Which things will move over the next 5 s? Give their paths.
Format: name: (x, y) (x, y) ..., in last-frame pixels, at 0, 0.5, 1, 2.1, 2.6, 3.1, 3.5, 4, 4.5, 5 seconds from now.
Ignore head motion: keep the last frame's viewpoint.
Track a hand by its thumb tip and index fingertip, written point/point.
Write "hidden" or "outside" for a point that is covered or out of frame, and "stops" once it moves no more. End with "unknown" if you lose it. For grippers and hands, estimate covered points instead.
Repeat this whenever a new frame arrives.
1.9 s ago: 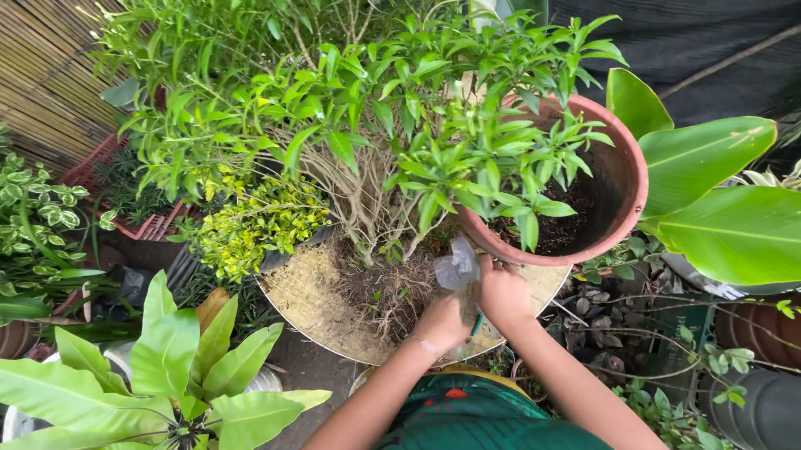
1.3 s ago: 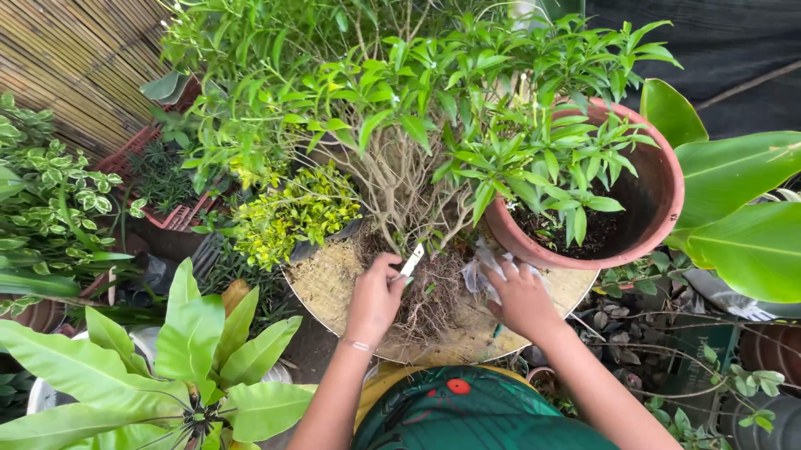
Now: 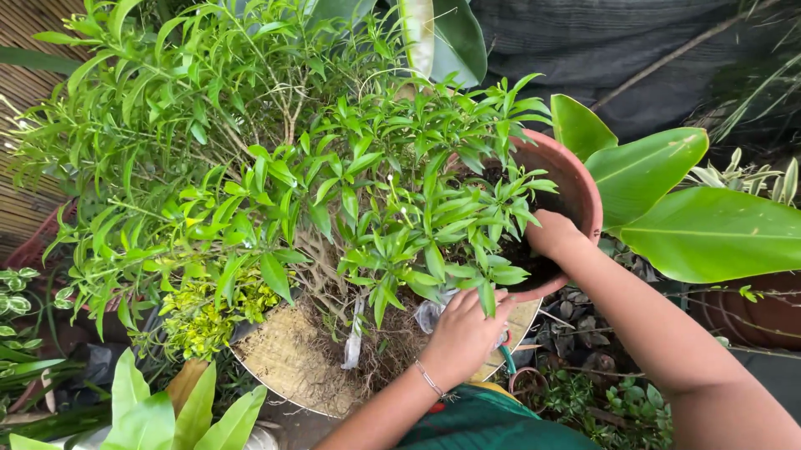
small clear plastic strip: hidden hidden hidden hidden hidden (428, 325) (425, 325) (387, 338) (348, 329) (428, 295)
small clump of dark soil: hidden hidden hidden hidden hidden hidden (453, 333) (404, 335) (362, 351) (461, 309)
left hand: (499, 327)/(510, 300) (454, 305)/(455, 295) (425, 312)/(428, 312) (433, 369)/(434, 348) (434, 309)/(438, 308) (421, 346)/(417, 331) (406, 335)/(412, 328) (371, 336)/(386, 330) (345, 331)/(377, 326) (448, 298)/(468, 293)
right hand: (532, 232)/(529, 232) (539, 225)/(538, 228) (525, 276)/(519, 260) (517, 271)/(514, 260) (530, 284)/(532, 270) (520, 279)/(520, 260) (468, 333)/(461, 313) (419, 344)/(410, 325) (370, 357)/(361, 339) (477, 334)/(470, 305)

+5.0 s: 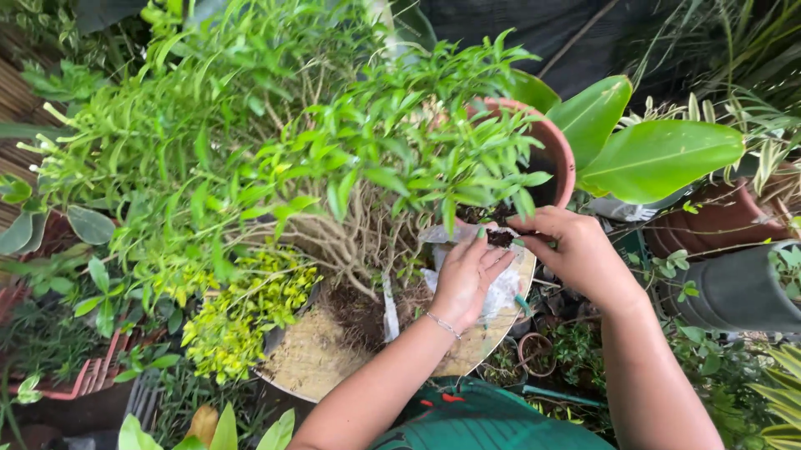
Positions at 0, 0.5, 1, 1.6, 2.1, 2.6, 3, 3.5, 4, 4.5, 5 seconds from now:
small clear plastic strip: (466, 235) (478, 221) (432, 299) (334, 325) (326, 288) (335, 277) (331, 280) (318, 273) (313, 265) (308, 286) (301, 289)
small clump of dark soil: (499, 236) (504, 224) (448, 311) (316, 315) hidden hidden hidden hidden hidden hidden hidden
left hand: (481, 236)/(495, 229) (492, 227)/(502, 214) (433, 316)/(445, 298) (302, 321)/(315, 306) (300, 270)/(312, 267) (312, 263)/(320, 259) (321, 269)/(329, 266) (305, 283)/(308, 263) (297, 284)/(307, 267) (290, 287)/(307, 273) (300, 283)/(304, 260)
right hand: (525, 244)/(512, 222) (524, 220)/(517, 206) (482, 264)/(456, 241) (339, 313)/(335, 311) (332, 292)/(328, 281) (340, 278)/(337, 264) (341, 279)/(339, 266) (339, 279)/(334, 266) (337, 270)/(331, 263) (320, 266)/(321, 257) (319, 302)/(285, 264)

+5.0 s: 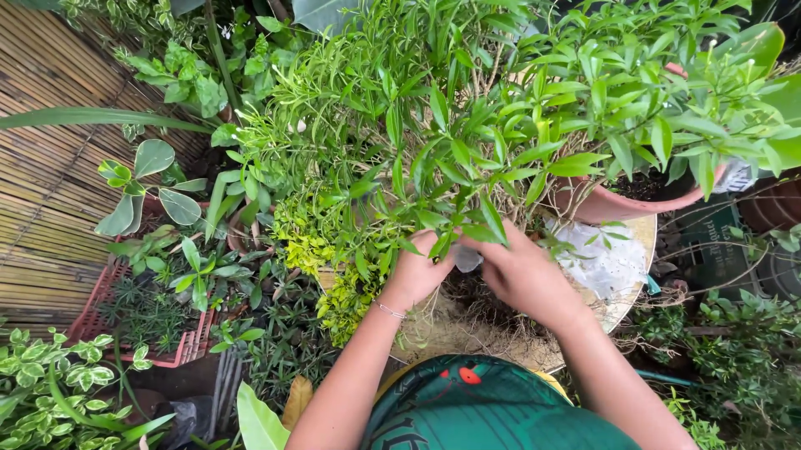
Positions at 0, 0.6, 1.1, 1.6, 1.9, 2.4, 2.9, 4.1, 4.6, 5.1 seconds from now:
small clear plastic strip: (466, 256) (471, 255) (466, 261) (473, 261) (471, 259) (472, 257) (454, 264) (449, 261) (449, 259) (455, 251)
left hand: (453, 252)/(458, 229) (436, 256)/(447, 233) (442, 265)/(442, 254) (443, 262)/(435, 256) (445, 263)/(439, 250) (445, 257)/(444, 249) (441, 251)/(440, 245) (441, 257)/(442, 247) (442, 259)/(442, 247) (435, 256)/(439, 238)
right hand: (492, 268)/(463, 230) (495, 264)/(475, 248) (479, 274)/(475, 264) (481, 266)/(477, 254) (481, 264)/(474, 251) (486, 266)/(481, 252) (472, 281)/(461, 266) (462, 271)/(459, 252) (462, 265)/(461, 254) (474, 256)/(471, 244)

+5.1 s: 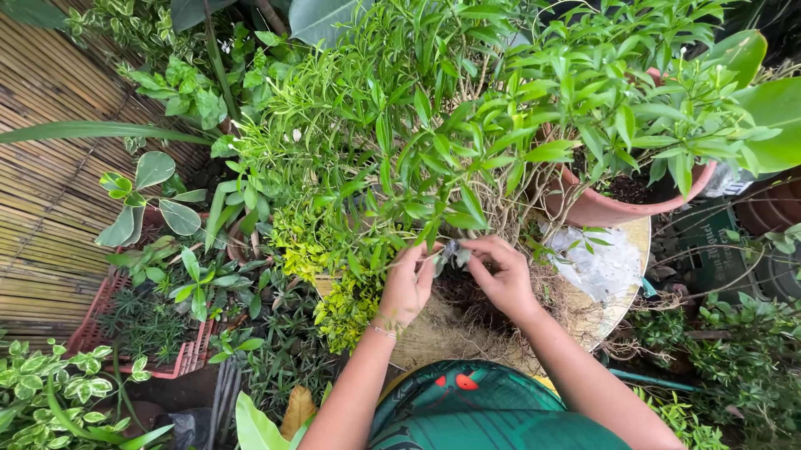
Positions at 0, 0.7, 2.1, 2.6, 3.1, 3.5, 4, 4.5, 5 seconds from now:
left hand: (432, 260)/(435, 243) (434, 267)/(443, 254) (455, 272)/(451, 259) (459, 267)/(453, 246) (454, 262)/(455, 248) (452, 260)/(451, 247) (450, 261)/(447, 255) (445, 255)/(444, 246) (441, 259)/(436, 256)

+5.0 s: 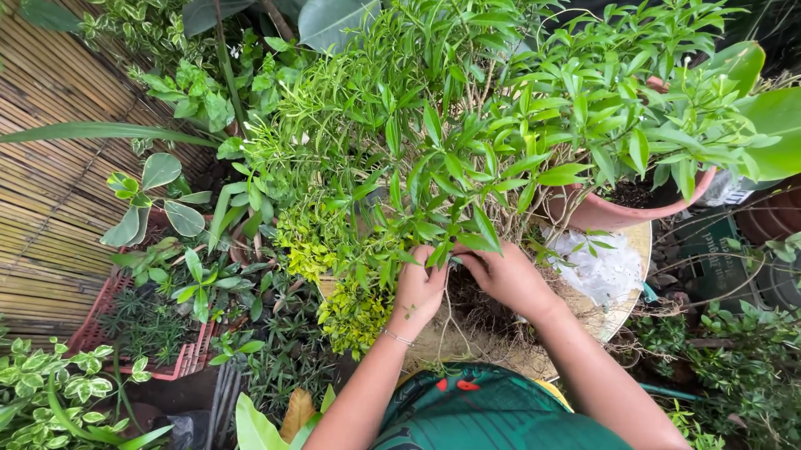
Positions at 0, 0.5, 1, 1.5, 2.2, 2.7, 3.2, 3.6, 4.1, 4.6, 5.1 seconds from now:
left hand: (443, 262)/(438, 259) (447, 259)/(452, 255) (442, 259)/(446, 257) (424, 252)/(423, 239) (424, 252)/(422, 230) (436, 246)/(435, 237) (450, 250)/(449, 241) (448, 251)/(444, 244) (443, 250)/(437, 248) (442, 254)/(435, 248) (442, 257)/(446, 237)
right hand: (462, 261)/(456, 247) (463, 266)/(454, 251) (475, 261)/(462, 247) (473, 265)/(473, 255) (471, 261)/(466, 253) (475, 244)/(466, 228) (471, 244)/(461, 234) (465, 253)/(460, 234) (461, 244)/(458, 230) (457, 248)/(451, 237) (454, 245)/(452, 238)

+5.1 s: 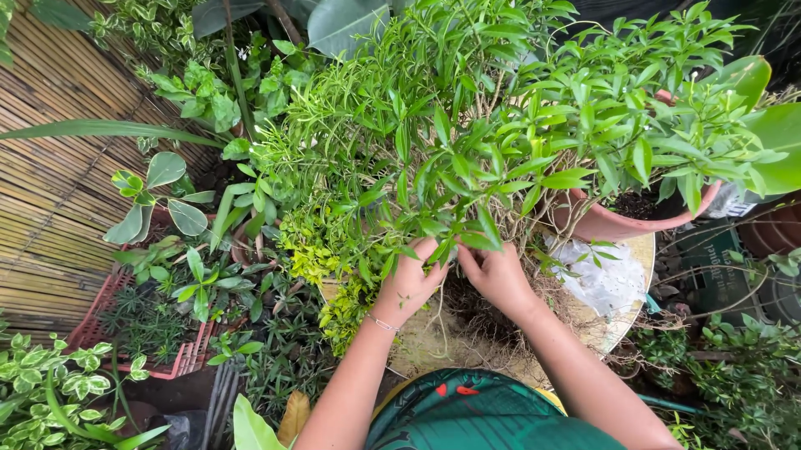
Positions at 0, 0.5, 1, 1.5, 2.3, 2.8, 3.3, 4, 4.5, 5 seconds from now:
metal blade with white wrapped handle: hidden hidden hidden hidden hidden hidden (531, 299) (534, 299) (530, 295) (480, 276)
left hand: (447, 262)/(452, 242) (442, 256)/(440, 247) (440, 264)/(439, 254) (442, 258)/(450, 251) (443, 254)/(440, 249) (432, 251)/(431, 243) (434, 267)/(437, 251) (453, 284)/(457, 250) (432, 266)/(452, 249) (444, 250)/(441, 246)
right hand: (459, 250)/(457, 242) (455, 260)/(453, 244) (468, 263)/(464, 249) (476, 263)/(467, 249) (472, 265)/(469, 248) (478, 276)/(478, 265) (570, 309)/(566, 299) (551, 314)/(552, 307) (537, 305)/(530, 305) (486, 284)/(482, 286)

